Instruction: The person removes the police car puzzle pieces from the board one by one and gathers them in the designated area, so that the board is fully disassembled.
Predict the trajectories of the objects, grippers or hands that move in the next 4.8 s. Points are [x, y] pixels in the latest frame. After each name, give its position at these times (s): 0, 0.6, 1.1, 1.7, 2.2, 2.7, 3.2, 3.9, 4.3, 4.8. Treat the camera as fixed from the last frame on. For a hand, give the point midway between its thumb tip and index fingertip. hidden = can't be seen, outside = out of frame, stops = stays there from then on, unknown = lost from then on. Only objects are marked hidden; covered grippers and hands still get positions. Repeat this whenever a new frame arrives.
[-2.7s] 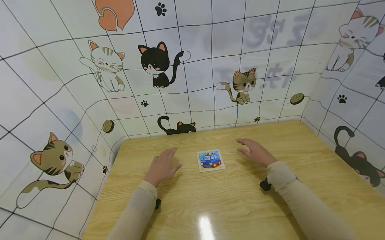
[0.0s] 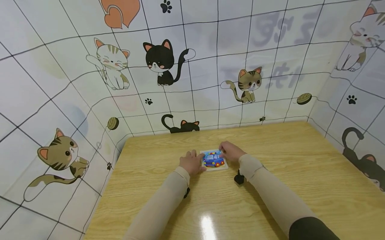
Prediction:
light blue corner puzzle piece: [218, 153] [218, 153] [218, 153] [218, 153] [219, 152] [219, 152] [220, 152] [227, 151] [235, 152] [247, 150]
right hand: [222, 154] [221, 154] [221, 152] [221, 153] [222, 153] [221, 152] [222, 152] [231, 151] [238, 150] [251, 149]

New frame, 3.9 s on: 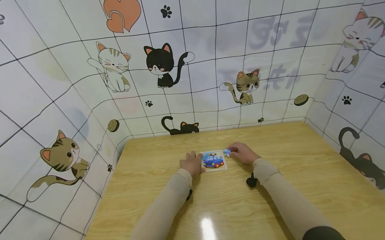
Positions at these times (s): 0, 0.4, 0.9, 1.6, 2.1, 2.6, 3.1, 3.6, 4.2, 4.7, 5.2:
light blue corner puzzle piece: [227, 152] [234, 152] [246, 151] [262, 148] [266, 149] stops
right hand: [231, 151] [237, 151] [249, 149] [266, 147] [270, 148] [269, 147] [257, 141] [230, 147] [219, 153] stops

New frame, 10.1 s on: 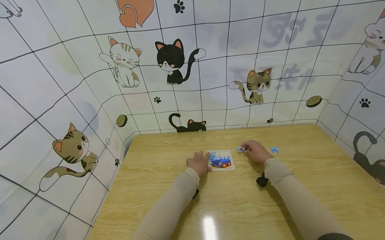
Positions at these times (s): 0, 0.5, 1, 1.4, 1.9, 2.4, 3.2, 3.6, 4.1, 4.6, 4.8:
puzzle piece with police siren: [241, 149] [254, 148] [257, 149] [259, 149] stops
right hand: [245, 149] [258, 148] [261, 149] [263, 150] [264, 149] [242, 148] [218, 156] stops

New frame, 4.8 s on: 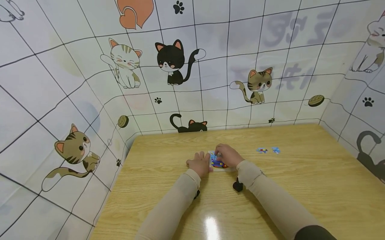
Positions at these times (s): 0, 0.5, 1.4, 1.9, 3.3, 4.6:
sky blue corner puzzle piece: [213, 156] [213, 156] [214, 154] [214, 154] [224, 152] [248, 148]
right hand: [218, 158] [219, 157] [217, 155] [216, 154] [227, 151] [251, 149]

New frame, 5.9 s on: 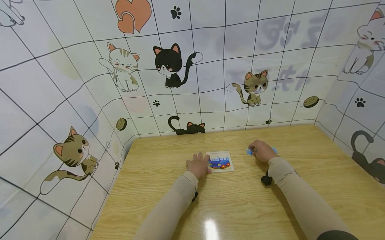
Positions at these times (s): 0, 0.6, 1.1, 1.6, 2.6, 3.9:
right hand: [253, 151] [233, 155] [229, 162] stops

